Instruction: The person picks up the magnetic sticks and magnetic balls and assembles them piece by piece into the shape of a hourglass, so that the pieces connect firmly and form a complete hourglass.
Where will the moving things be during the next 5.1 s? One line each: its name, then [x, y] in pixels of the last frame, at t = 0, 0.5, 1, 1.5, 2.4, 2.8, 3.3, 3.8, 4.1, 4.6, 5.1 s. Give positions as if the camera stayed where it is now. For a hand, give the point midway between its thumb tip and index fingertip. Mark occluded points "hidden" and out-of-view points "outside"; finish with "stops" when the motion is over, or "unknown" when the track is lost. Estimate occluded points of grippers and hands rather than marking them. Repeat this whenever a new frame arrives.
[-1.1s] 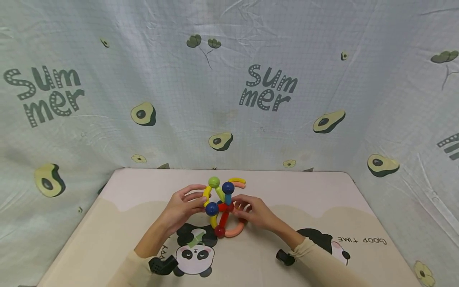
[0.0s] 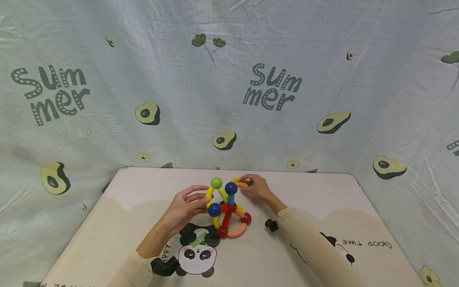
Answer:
pink curved magnetic stick: [240, 184] [241, 186] [252, 189] [252, 189] [254, 182] [251, 180] [240, 169] [230, 169] [231, 170] [234, 174] [236, 179]
right hand: [237, 185] [239, 187] [250, 190] [245, 190] [248, 181] [245, 179] [233, 168] [223, 168] [224, 169] [228, 174] [228, 178]

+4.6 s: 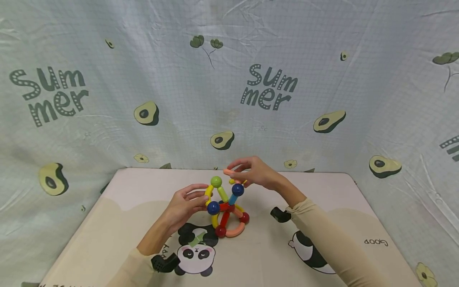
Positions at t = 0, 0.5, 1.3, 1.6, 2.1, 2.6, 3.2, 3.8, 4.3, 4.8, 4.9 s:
yellow curved magnetic stick: [237, 181] [237, 181] [237, 181] [237, 181] [237, 181] [237, 181] [237, 181] [237, 181] [239, 180] [247, 179] [249, 179]
right hand: [226, 173] [227, 178] [227, 177] [226, 177] [225, 176] [228, 168] [235, 172] [233, 180] [235, 181] [242, 180] [244, 179]

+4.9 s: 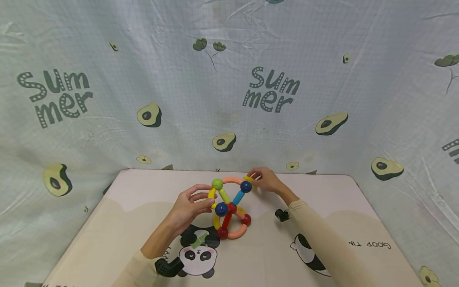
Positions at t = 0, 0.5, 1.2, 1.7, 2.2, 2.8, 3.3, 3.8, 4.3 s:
yellow curved magnetic stick: [252, 180] [261, 184] [267, 192] [264, 195] [261, 196] [255, 200] [250, 202] [246, 202] [244, 203]
right hand: [246, 181] [255, 182] [259, 190] [256, 193] [254, 194] [253, 197] [247, 200] [244, 200] [242, 201]

